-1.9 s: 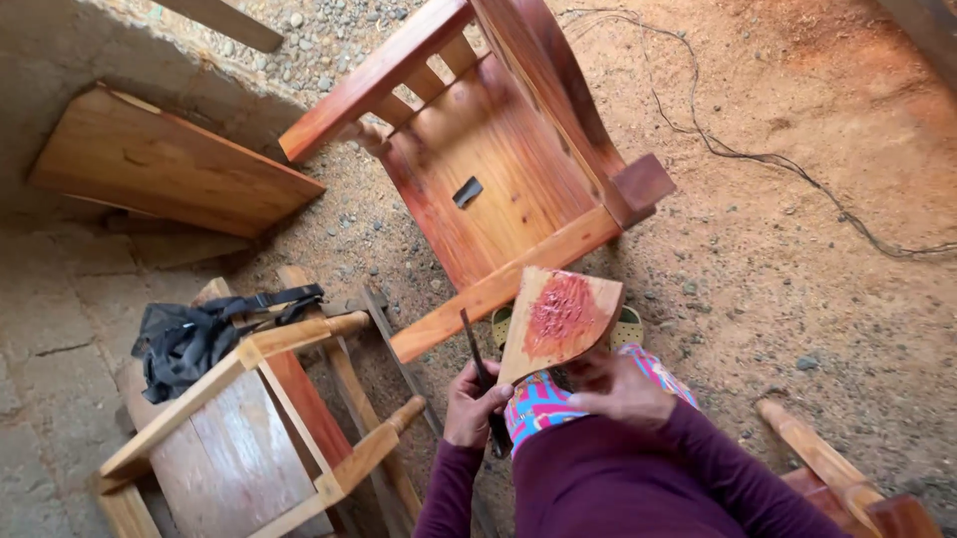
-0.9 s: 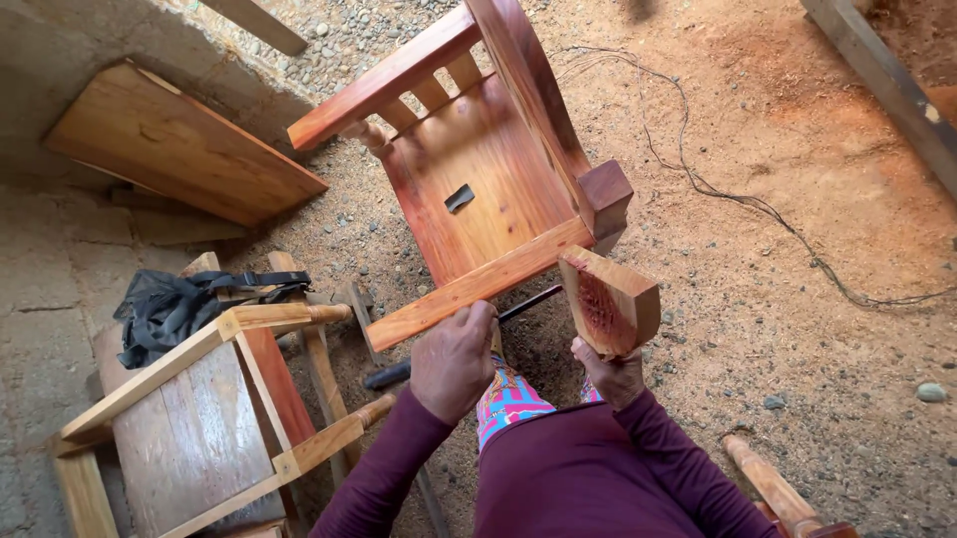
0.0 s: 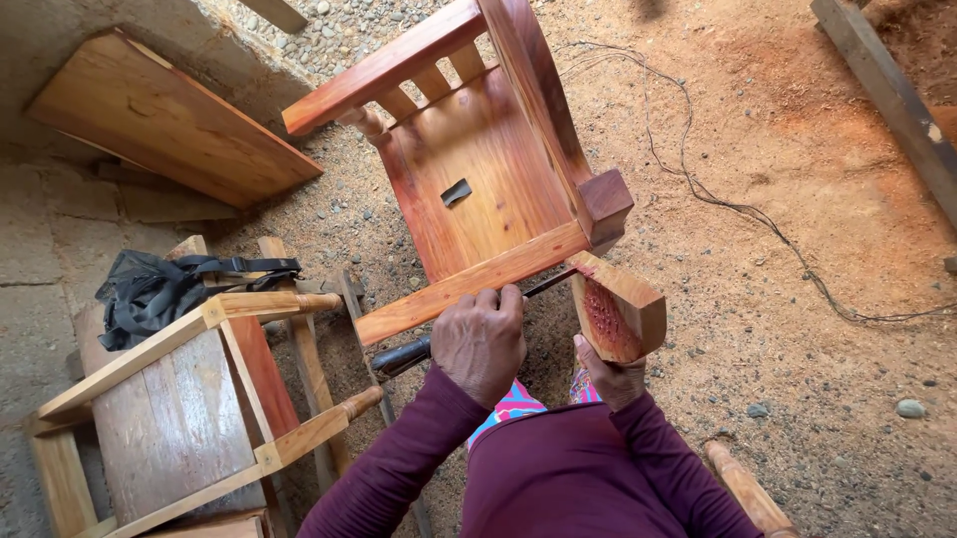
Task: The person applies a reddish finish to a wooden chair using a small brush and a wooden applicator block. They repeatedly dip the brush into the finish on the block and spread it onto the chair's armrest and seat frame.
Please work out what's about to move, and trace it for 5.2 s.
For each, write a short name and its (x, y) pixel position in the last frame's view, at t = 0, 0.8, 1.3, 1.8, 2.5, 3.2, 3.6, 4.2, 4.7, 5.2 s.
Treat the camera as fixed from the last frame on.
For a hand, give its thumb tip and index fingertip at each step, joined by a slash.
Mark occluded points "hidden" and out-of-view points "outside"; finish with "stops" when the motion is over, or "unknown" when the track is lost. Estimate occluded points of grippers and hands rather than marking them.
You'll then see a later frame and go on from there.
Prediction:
curved wooden block with red paste: (616, 306) (608, 304) (609, 309) (612, 305) (605, 300) (583, 324) (594, 310) (608, 296) (600, 287) (593, 291)
thin metal tool with black handle: (470, 321) (478, 338) (452, 323) (468, 324) (469, 332) (440, 279) (417, 283) (467, 310) (483, 332) (488, 313)
left hand: (517, 308)/(506, 302) (532, 316)/(520, 315) (505, 307)/(493, 310) (519, 302)/(504, 307) (519, 314)/(506, 311) (493, 298)/(478, 300) (459, 304)/(454, 303) (518, 287)/(500, 298) (515, 326)/(525, 285) (531, 303)/(521, 268)
right hand: (580, 341)/(586, 329) (582, 335)/(592, 315) (578, 343)/(588, 322) (575, 342)/(578, 343) (584, 334)/(591, 316) (614, 320)/(596, 308) (583, 342)/(587, 318) (575, 341)/(576, 345) stops

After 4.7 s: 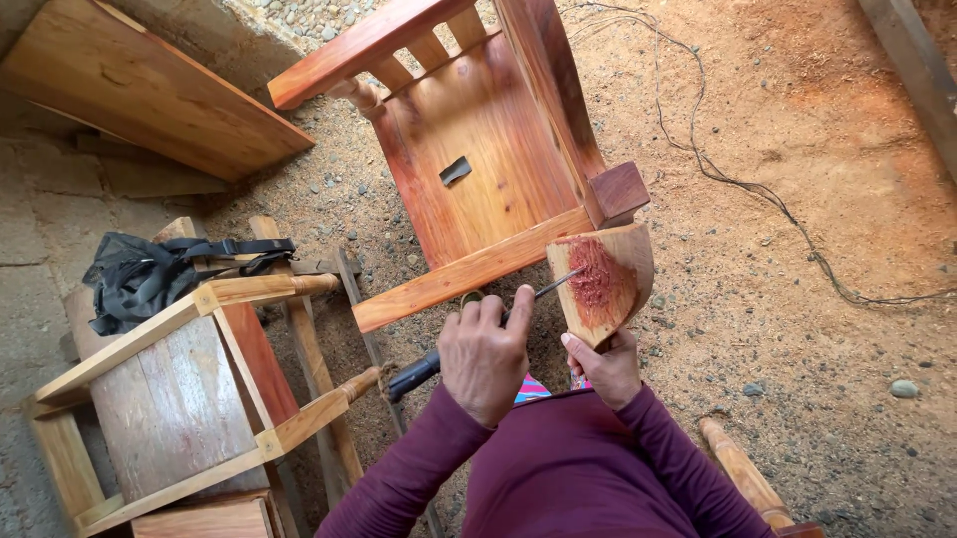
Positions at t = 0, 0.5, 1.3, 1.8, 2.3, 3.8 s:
curved wooden block with red paste: (600, 281) (592, 285) (589, 289) (670, 270) (796, 73) (715, 65)
thin metal tool with black handle: (478, 335) (484, 315) (494, 350) (482, 353) (502, 250) (539, 198)
left hand: (513, 328)/(523, 285) (528, 304)/(519, 268) (538, 335)/(530, 297) (515, 348)/(520, 325) (522, 248)/(536, 225) (552, 204)/(576, 179)
right hand: (567, 338)/(570, 344) (571, 343)/(576, 339) (569, 351)/(576, 343) (620, 341)/(625, 350) (694, 153)/(704, 128) (658, 97)/(699, 67)

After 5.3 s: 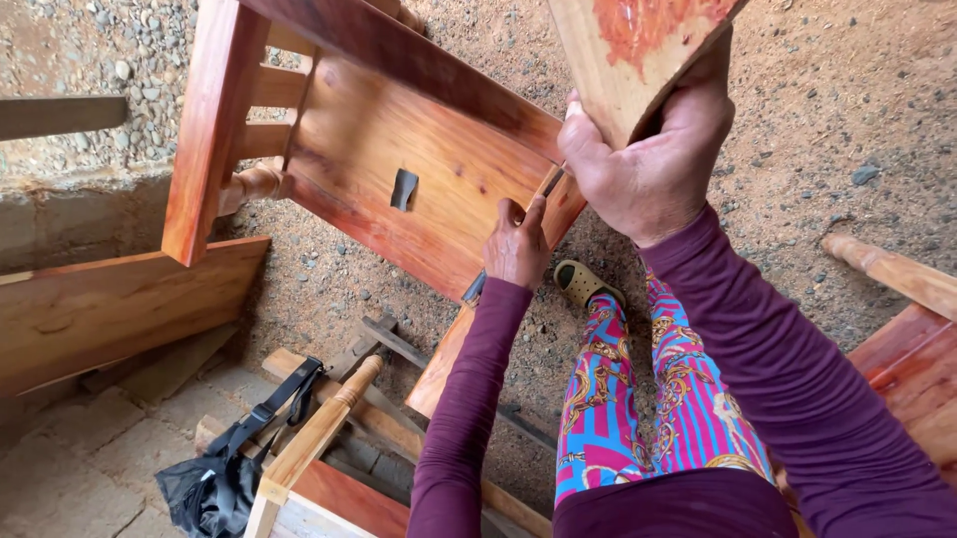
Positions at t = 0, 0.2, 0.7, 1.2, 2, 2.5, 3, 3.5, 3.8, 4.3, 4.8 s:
curved wooden block with red paste: (640, 48) (636, 44) (637, 51) (656, 55) (646, 52) (649, 58) (647, 61) (663, 64) (650, 63) (657, 69) (649, 71)
thin metal tool with black handle: (513, 235) (514, 243) (519, 238) (516, 226) (504, 236) (502, 226) (515, 230) (515, 217) (511, 231) (530, 221) (511, 221)
left hand: (535, 226)/(541, 197) (536, 229)/(542, 205) (539, 224)/(543, 196) (545, 215)/(548, 183) (528, 226)/(537, 192) (531, 224)/(535, 192) (551, 220)/(547, 192) (548, 204)/(547, 185) (539, 222)/(545, 194) (534, 225)/(539, 196) (520, 222)/(534, 182)
right hand: (580, 111)/(627, 47) (577, 104)/(622, 42) (579, 105)/(637, 41) (592, 105)/(649, 47) (583, 122)/(624, 62) (593, 115)/(645, 53) (587, 113)/(638, 58) (598, 107)/(651, 49) (591, 113)/(639, 55) (590, 117)/(649, 50) (587, 119)/(636, 54)

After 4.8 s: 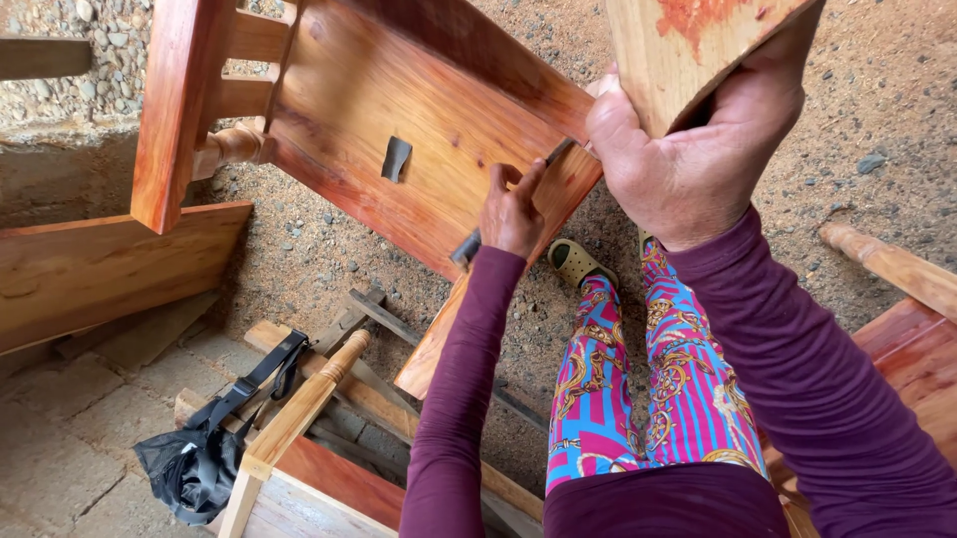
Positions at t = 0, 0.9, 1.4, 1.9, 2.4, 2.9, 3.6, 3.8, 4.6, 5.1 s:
curved wooden block with red paste: (697, 42) (717, 32) (715, 29) (707, 34) (692, 40) (688, 21) (659, 62) (669, 65) (687, 54) (684, 56)
thin metal tool with black handle: (513, 202) (550, 196) (576, 200) (593, 215) (531, 242) (523, 219) (516, 217) (519, 217) (523, 212) (532, 206)
left hand: (522, 203)/(540, 161) (551, 213)/(549, 172) (582, 202)/(571, 165) (604, 213)/(587, 178) (551, 243)/(552, 195) (555, 202)/(544, 188) (547, 203)/(544, 199) (553, 203)/(550, 200) (558, 193)/(553, 194) (568, 190)/(564, 192)
right hand: (617, 96)/(684, 21) (628, 88)/(716, 5) (630, 85)/(719, 2) (626, 92)/(720, 3) (614, 92)/(690, 16) (606, 107)/(654, 59) (612, 123)/(702, 18) (629, 127)/(722, 20) (620, 111)/(727, 3) (618, 109)/(713, 3)

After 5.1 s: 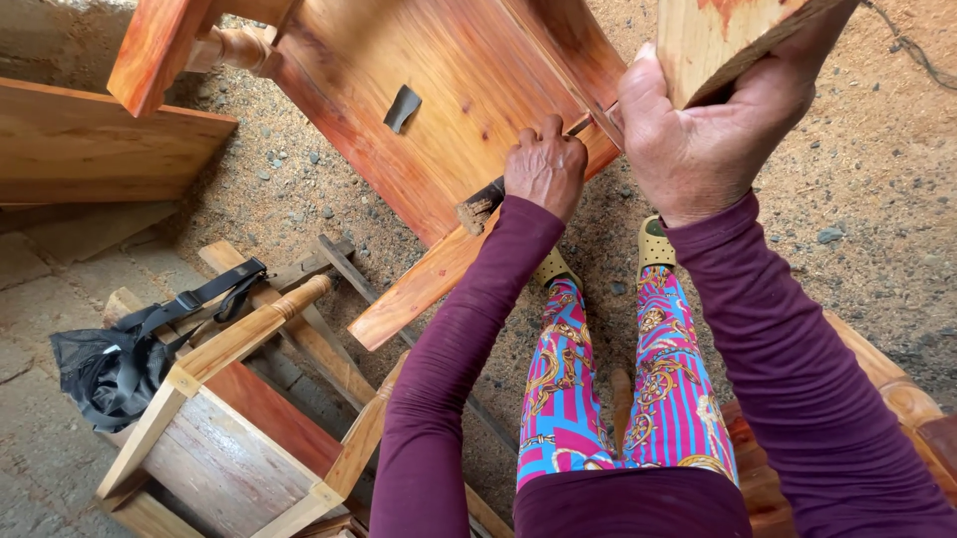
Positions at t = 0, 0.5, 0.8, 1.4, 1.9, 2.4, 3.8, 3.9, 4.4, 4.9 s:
curved wooden block with red paste: (730, 33) (725, 33) (714, 35) (712, 32) (719, 27) (709, 37) outside outside outside outside
thin metal tool with black handle: (528, 167) (539, 167) (538, 174) (544, 178) (541, 176) (528, 168) (555, 224) (554, 220) (551, 228) (472, 214)
left hand: (566, 159)/(562, 161) (575, 167)/(573, 166) (576, 164)/(573, 165) (577, 164)/(572, 164) (575, 165)/(573, 166) (568, 155)/(566, 159) (563, 224)/(549, 198) (563, 224)/(548, 198) (561, 236)/(546, 208) (496, 212)/(502, 189)
right hand: (650, 75)/outside (652, 72)/outside (645, 72)/outside (639, 72)/outside (643, 70)/outside (639, 77)/outside (619, 97)/outside (618, 93)/outside (600, 98)/(682, 0) (594, 91)/outside

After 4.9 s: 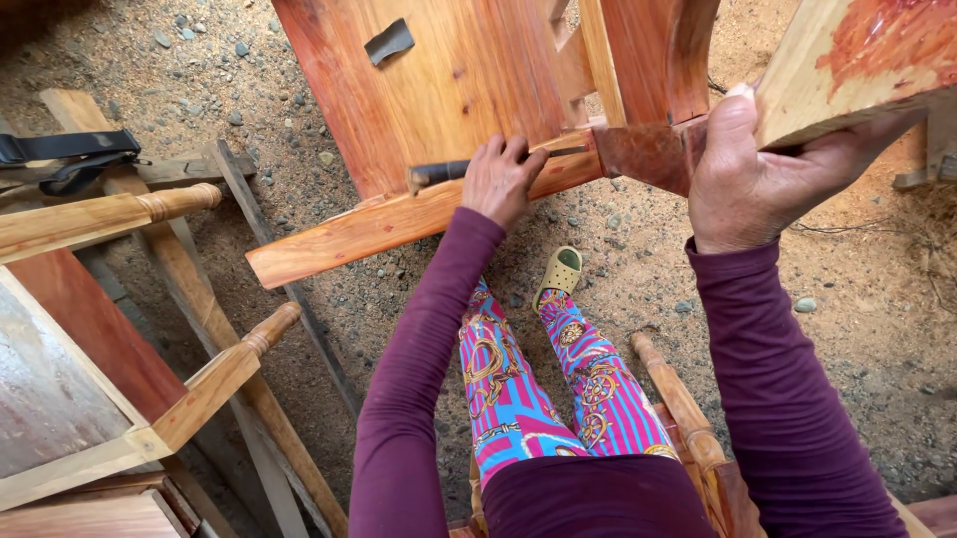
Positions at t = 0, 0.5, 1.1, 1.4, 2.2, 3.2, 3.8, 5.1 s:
thin metal tool with black handle: (496, 164) (501, 153) (510, 185) (505, 188) (532, 176) (520, 196) (521, 199) (526, 218)
left hand: (522, 175)/(541, 155) (527, 161)/(546, 140) (536, 181)/(543, 160) (530, 190)/(539, 163) (578, 161)/(569, 167) (554, 192)/(556, 174) (553, 193)/(552, 176) (543, 211)/(552, 189)
right hand: (743, 130)/(920, 101) (741, 131)/(910, 110) (729, 131)/(895, 107) (725, 131)/(897, 101) (719, 124)/(888, 95) (718, 118)/(888, 83) (726, 126)/(897, 92) (724, 125)/(886, 93)

